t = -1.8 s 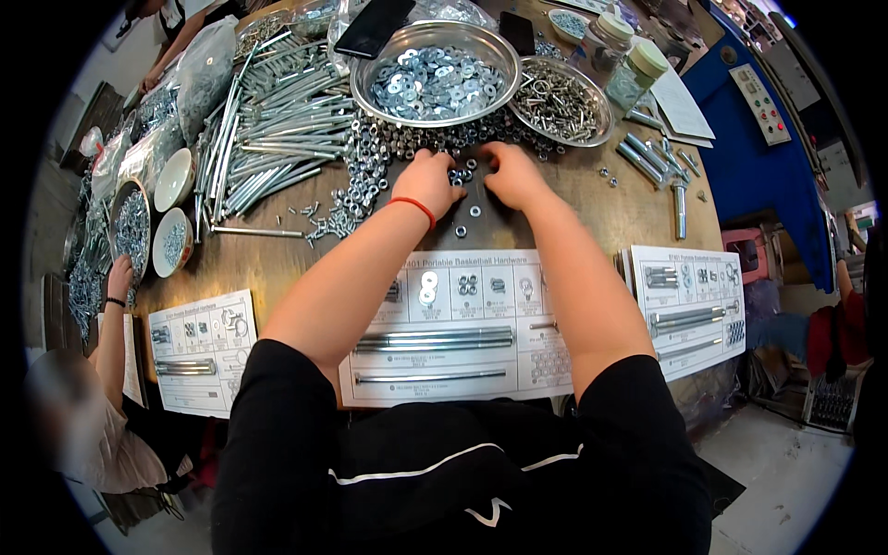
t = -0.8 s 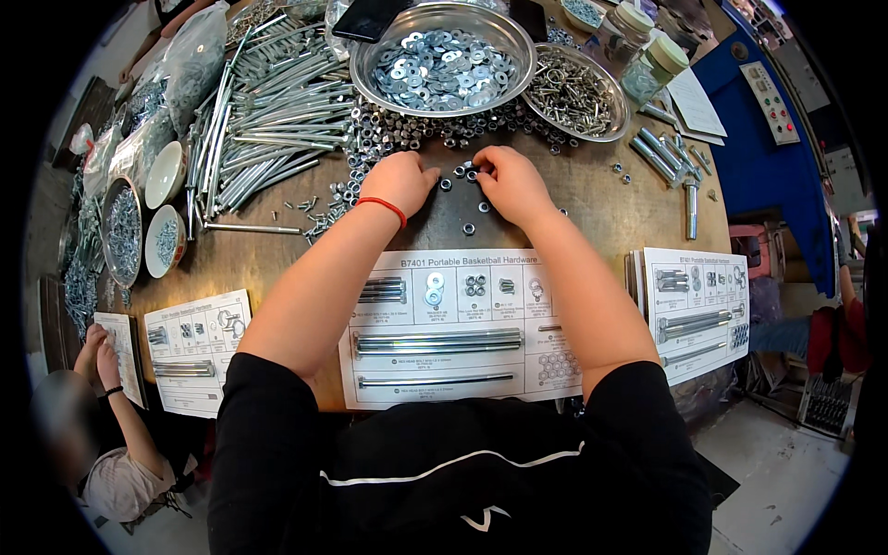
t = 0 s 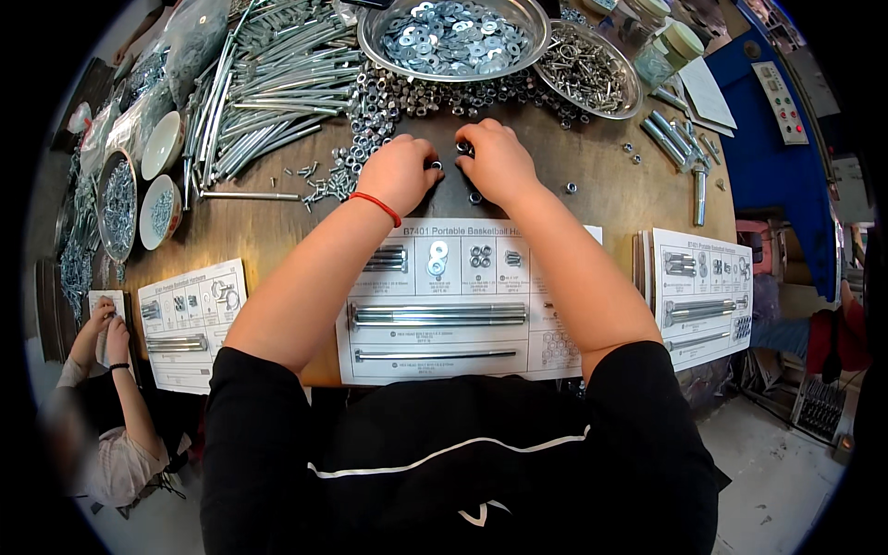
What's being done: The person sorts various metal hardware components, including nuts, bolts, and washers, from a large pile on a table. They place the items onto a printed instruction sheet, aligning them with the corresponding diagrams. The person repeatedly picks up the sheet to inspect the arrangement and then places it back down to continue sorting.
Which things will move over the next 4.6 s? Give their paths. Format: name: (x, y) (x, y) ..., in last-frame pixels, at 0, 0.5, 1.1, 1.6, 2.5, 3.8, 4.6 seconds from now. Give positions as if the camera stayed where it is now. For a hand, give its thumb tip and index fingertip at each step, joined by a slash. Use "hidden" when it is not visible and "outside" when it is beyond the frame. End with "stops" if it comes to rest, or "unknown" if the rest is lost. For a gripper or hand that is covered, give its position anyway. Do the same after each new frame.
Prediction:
small bunch of hex nuts: (434, 165) (475, 219) (549, 337) stops
small bunch of hex nuts: (463, 147) (521, 178) (566, 337) (576, 336) stops
small bunch of hex nuts: hidden hidden hidden hidden (455, 141) (564, 350) (557, 346)
small bunch of hex nuts: hidden hidden hidden hidden (492, 133) (580, 351) (577, 346)
left hand: (436, 173)/(429, 160) (477, 233)/(472, 214) (536, 317)/(534, 287) (465, 129)/(456, 117) (452, 138)/(446, 138) (551, 360)/(557, 339) (477, 124)/(450, 88)
right hand: (465, 158)/(460, 143) (522, 191)/(523, 176) (578, 331)/(581, 309) (499, 115)/(504, 93) (488, 141)/(488, 129) (572, 355)/(578, 336) (516, 129)/(529, 102)

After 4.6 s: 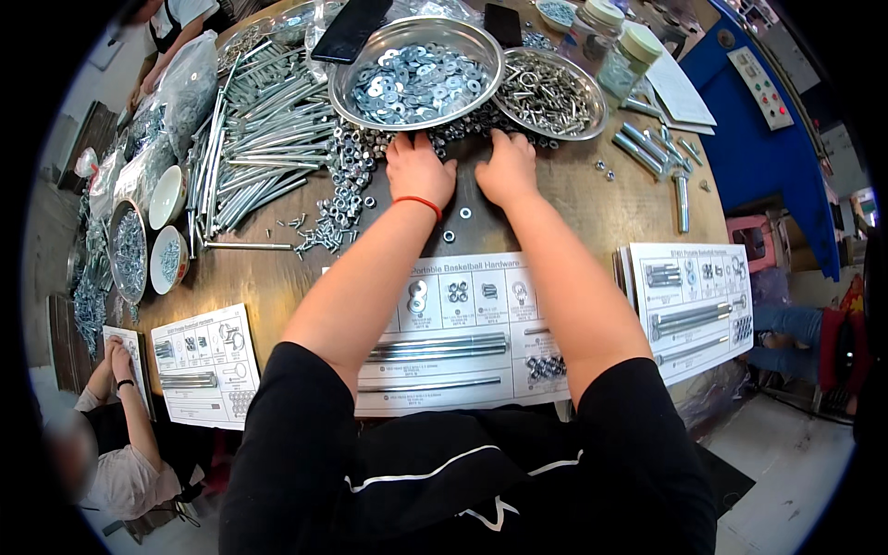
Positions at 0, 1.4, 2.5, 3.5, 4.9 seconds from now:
printed hardware sheet with washers: (447, 333) (447, 333) (447, 333) (447, 333) (466, 342)
small bunch of hex nuts: hidden (418, 166) (529, 383) (540, 373) hidden
small bunch of hex nuts: hidden (469, 194) (551, 382) (562, 372) hidden
left hand: (450, 164)/(421, 133) (415, 165)/(410, 165) (521, 392)/(524, 384) (536, 385)/(539, 349) (269, 358)/(303, 328)
right hand: (487, 165)/(497, 136) (474, 204)/(469, 188) (559, 390)/(555, 382) (554, 382)/(562, 349) (596, 369)/(613, 337)

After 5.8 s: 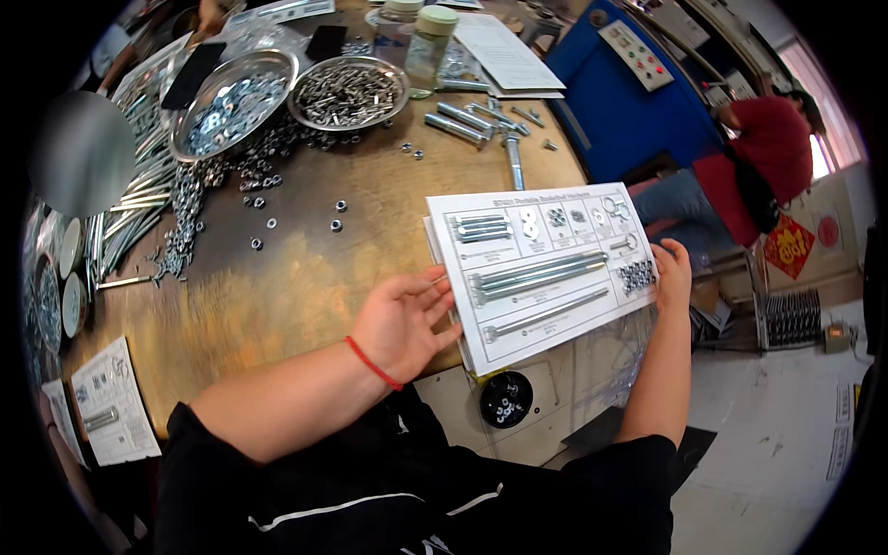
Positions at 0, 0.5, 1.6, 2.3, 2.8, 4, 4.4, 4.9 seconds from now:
printed hardware sheet without washers: (111, 407) (111, 407) (136, 404) (232, 354) (292, 332) (262, 345) stops
long steel bolt: (125, 282) (125, 282) (125, 282) (125, 282) (125, 282) (223, 394) stops
left hand: (426, 281)/(450, 270) (432, 286)/(446, 272) (111, 461)/(111, 453) (180, 438)/(174, 431) (140, 331)/(136, 316) (195, 406)/(179, 390) (163, 362)/(160, 358) (163, 367)/(161, 364)
right hand: (655, 248)/(661, 240) (646, 245)/(646, 244) (143, 346)/(139, 327) (316, 254)/(321, 238) (370, 240)/(377, 221) (297, 376)/(296, 367) (337, 109)/(345, 105) (351, 80)/(354, 85)

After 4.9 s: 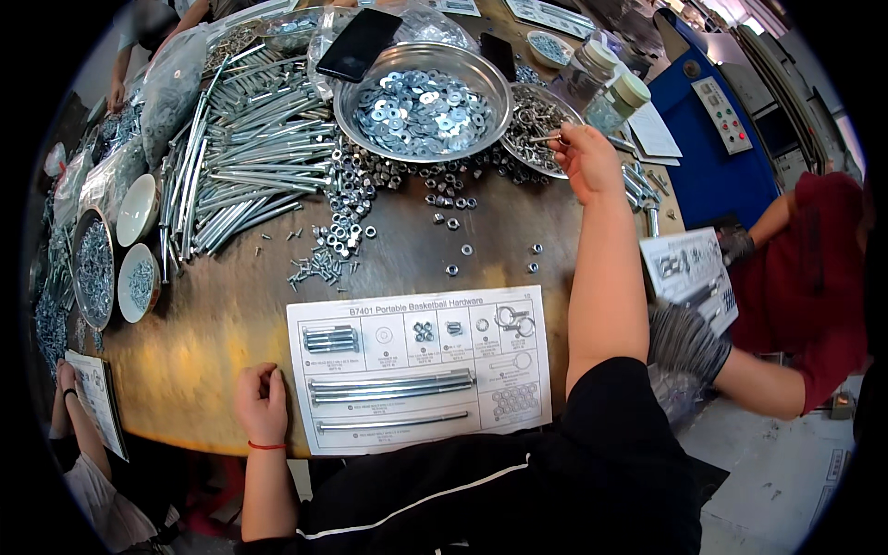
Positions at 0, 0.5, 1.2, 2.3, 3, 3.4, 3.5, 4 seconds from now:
metal pin with pull ring: (552, 136) (513, 392) (509, 361) stops
small bunch of hex nuts: hidden hidden hidden (423, 213) (426, 201) (511, 386) (510, 386) (501, 395)
small bunch of hex nuts: hidden hidden hidden (457, 209) (464, 224) (530, 383) stops
left hand: (274, 373)/(272, 370) (266, 359)/(262, 352) (272, 354)/(266, 343) (433, 223)/(418, 196) (426, 210)/(421, 196) (497, 397)/(502, 385) (497, 399)/(502, 387) (447, 240)/(430, 212)
right hand: (563, 128)/(564, 133) (521, 390)/(524, 389) (513, 357)/(516, 345) (456, 224)/(457, 212) (465, 229)/(464, 218) (531, 383)/(526, 373) (526, 394)/(522, 384) (516, 265)/(512, 243)

